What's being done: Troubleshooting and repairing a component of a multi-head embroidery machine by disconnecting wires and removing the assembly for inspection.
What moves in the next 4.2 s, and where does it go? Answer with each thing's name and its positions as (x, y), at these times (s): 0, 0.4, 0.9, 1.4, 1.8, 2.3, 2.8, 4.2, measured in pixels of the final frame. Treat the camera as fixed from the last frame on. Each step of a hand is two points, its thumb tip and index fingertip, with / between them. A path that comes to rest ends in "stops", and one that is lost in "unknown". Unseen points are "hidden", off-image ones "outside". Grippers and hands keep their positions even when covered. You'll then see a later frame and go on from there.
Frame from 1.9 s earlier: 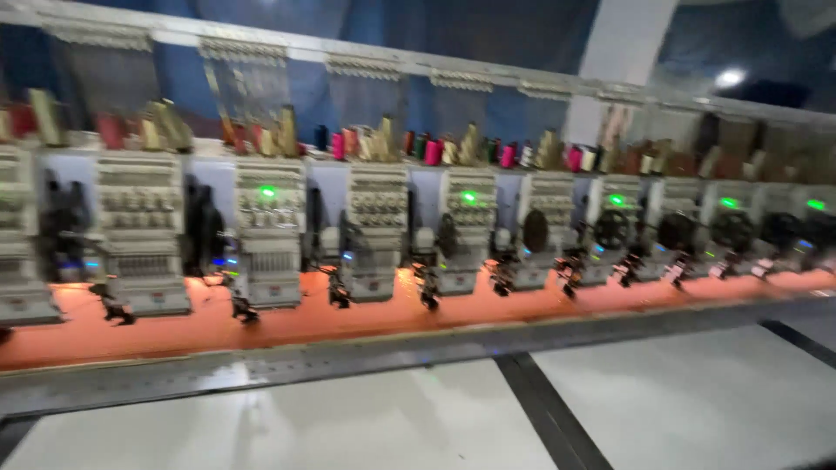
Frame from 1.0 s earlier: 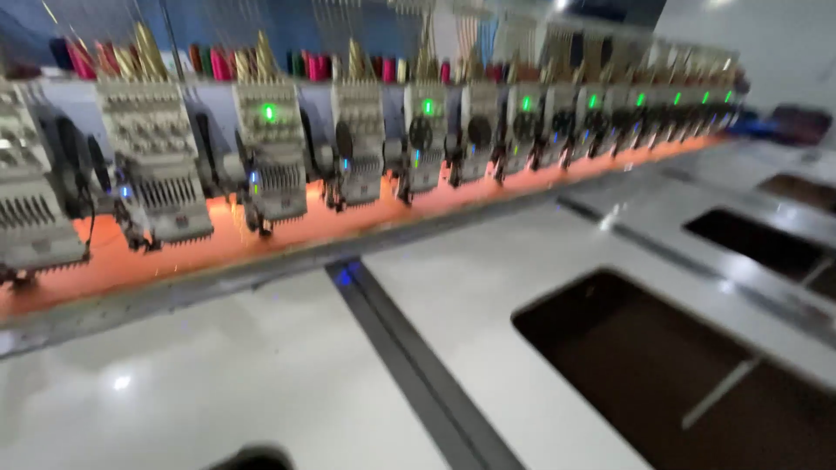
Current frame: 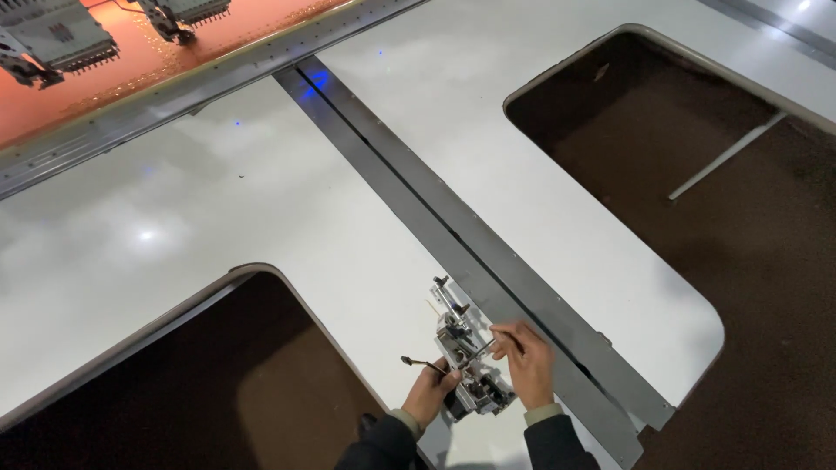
left hand: (461, 369)/(462, 373) (461, 381)/(443, 375) (454, 358)/(464, 352) (471, 361)/(476, 364) (475, 358)/(475, 361) (465, 360)/(471, 363) (462, 360)/(466, 362) (458, 360)/(454, 360)
right hand: (498, 339)/(488, 331) (514, 339)/(502, 327) (479, 353)/(484, 355) (487, 352)/(478, 345) (487, 353)/(486, 347) (489, 352)/(486, 340) (485, 352)/(481, 338) (493, 346)/(489, 338)

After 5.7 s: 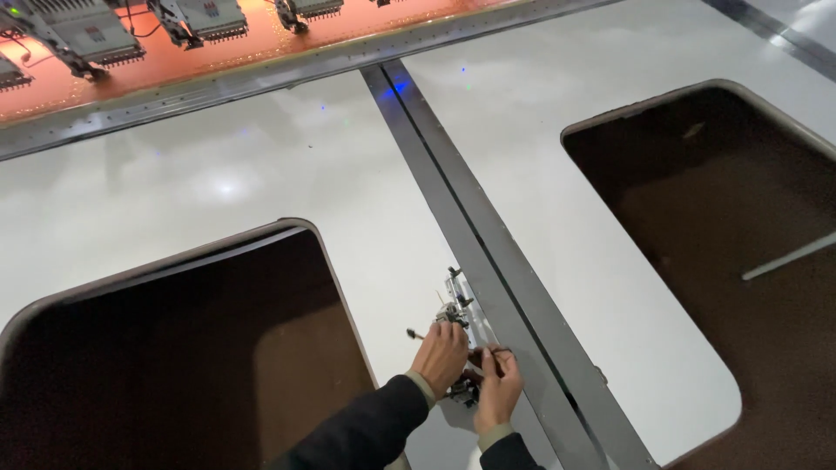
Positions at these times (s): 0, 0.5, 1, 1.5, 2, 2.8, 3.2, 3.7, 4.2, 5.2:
L-shaped hex key: (487, 350) (491, 356) (497, 355) (500, 357) (504, 355) (507, 344) (504, 337) (504, 335) (500, 334) (496, 339)
left hand: (463, 350)/(452, 345) (469, 347)/(463, 338) (468, 346)/(464, 339) (465, 347)/(468, 345) (467, 345)/(472, 343) (406, 308)/(408, 302) (423, 328)/(426, 325) (429, 344)/(430, 339) (470, 368)/(471, 364) (481, 349)/(482, 344)
right hand: (486, 350)/(484, 350) (492, 352)/(490, 352) (499, 353)/(498, 354) (510, 350)/(508, 350) (514, 349)/(512, 348) (505, 344)/(504, 340) (503, 337)/(502, 335) (501, 338)/(500, 334) (496, 333)/(506, 325) (502, 332)/(497, 330)

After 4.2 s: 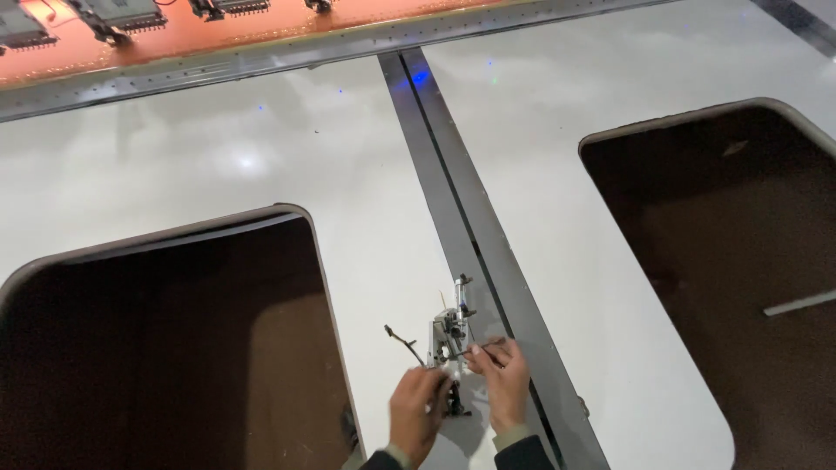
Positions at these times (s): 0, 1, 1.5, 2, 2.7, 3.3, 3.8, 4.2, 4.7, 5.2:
left hand: (443, 380)/(443, 375) (459, 360)/(460, 355) (454, 355)/(455, 354) (456, 348)/(456, 349) (458, 354)/(465, 342) (457, 354)/(463, 352) (458, 352)/(465, 348) (452, 349)/(453, 347) (453, 350)/(449, 351) (457, 340)/(454, 339)
right hand: (474, 347)/(486, 339) (481, 347)/(477, 343) (474, 349)/(474, 352) (472, 350)/(467, 340) (472, 349)/(472, 343) (471, 349)/(478, 339) (475, 350)/(475, 339) (474, 350)/(472, 341) (477, 350)/(474, 341) (492, 341)/(488, 335)

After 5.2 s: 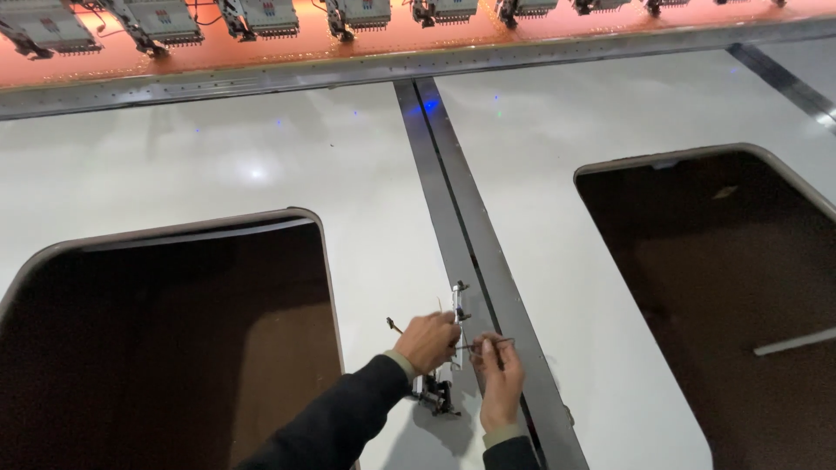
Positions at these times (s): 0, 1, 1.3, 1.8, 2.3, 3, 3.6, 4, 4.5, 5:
L-shaped hex key: (482, 343) (481, 348) (467, 363) (451, 370) (445, 370) (447, 365) (446, 367) (446, 367) (444, 365) (454, 367)
left hand: (453, 342)/(450, 342) (417, 323)/(417, 318) (403, 287)/(404, 289) (419, 354)/(428, 347) (411, 349)/(421, 347) (426, 345)/(423, 338) (427, 336)/(423, 338) (427, 334)/(423, 339) (431, 338)/(424, 338) (424, 337)/(422, 341)
right hand: (486, 343)/(482, 338) (472, 344)/(470, 348) (463, 365)/(457, 353) (444, 370)/(437, 379) (439, 366)/(441, 381) (443, 363)/(438, 373) (445, 367)/(440, 363) (447, 364)/(440, 369) (444, 363)/(439, 365) (453, 376)/(452, 371)

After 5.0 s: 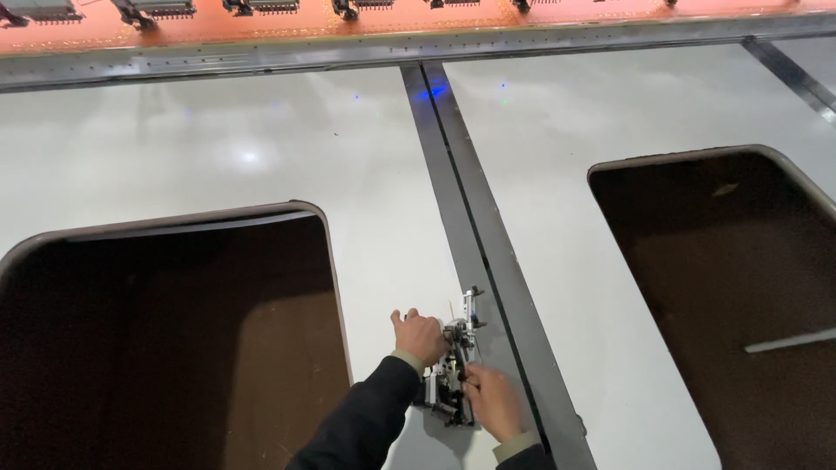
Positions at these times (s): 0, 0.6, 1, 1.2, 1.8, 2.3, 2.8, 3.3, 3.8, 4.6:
L-shaped hex key: (465, 371) (490, 354) (489, 357) (486, 350) (489, 354) (484, 353) (493, 354) (491, 352) (484, 349) (481, 358)
left hand: (434, 340)/(431, 343) (430, 365)/(433, 359) (437, 374)/(435, 362) (436, 370)/(442, 359) (468, 347)/(469, 353) (464, 354)/(467, 349) (465, 347)/(474, 349) (461, 356)/(466, 350) (462, 353)/(467, 353) (464, 365)/(457, 359)
right hand: (464, 381)/(463, 375) (479, 355)/(482, 357) (480, 354)/(481, 356) (477, 352)/(479, 354) (476, 354)/(478, 341) (494, 345)/(483, 346) (514, 348)/(486, 340) (510, 353)/(488, 347) (482, 352)/(480, 345) (474, 353)/(475, 351)

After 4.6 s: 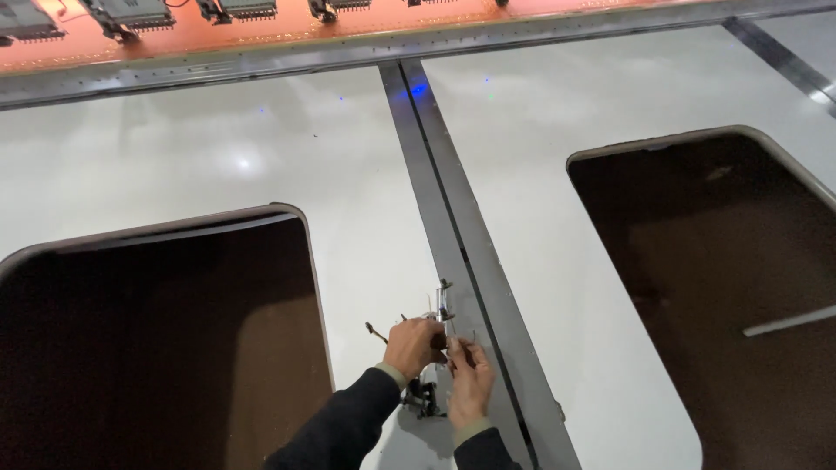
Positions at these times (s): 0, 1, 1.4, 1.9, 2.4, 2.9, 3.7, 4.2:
metal mechanism assembly with motor and cable: (432, 366) (427, 355) (428, 354) (425, 356) (427, 355) (428, 350) (437, 334) (451, 339)
L-shaped hex key: (460, 346) (454, 343) (454, 331) (441, 317) (449, 360) (466, 357) (452, 323) (462, 334)
left hand: (444, 354)/(436, 349) (401, 352)/(409, 346) (410, 361)/(396, 369) (402, 370)/(397, 378) (400, 367)/(395, 377) (405, 369)/(396, 382) (434, 348)/(434, 345) (443, 346)/(441, 334)
right hand: (453, 341)/(454, 340) (460, 339)/(451, 341) (455, 337)/(449, 339) (418, 332)/(441, 315) (430, 371)/(431, 381) (441, 366)/(451, 374) (439, 334)/(450, 340) (452, 343)/(458, 350)

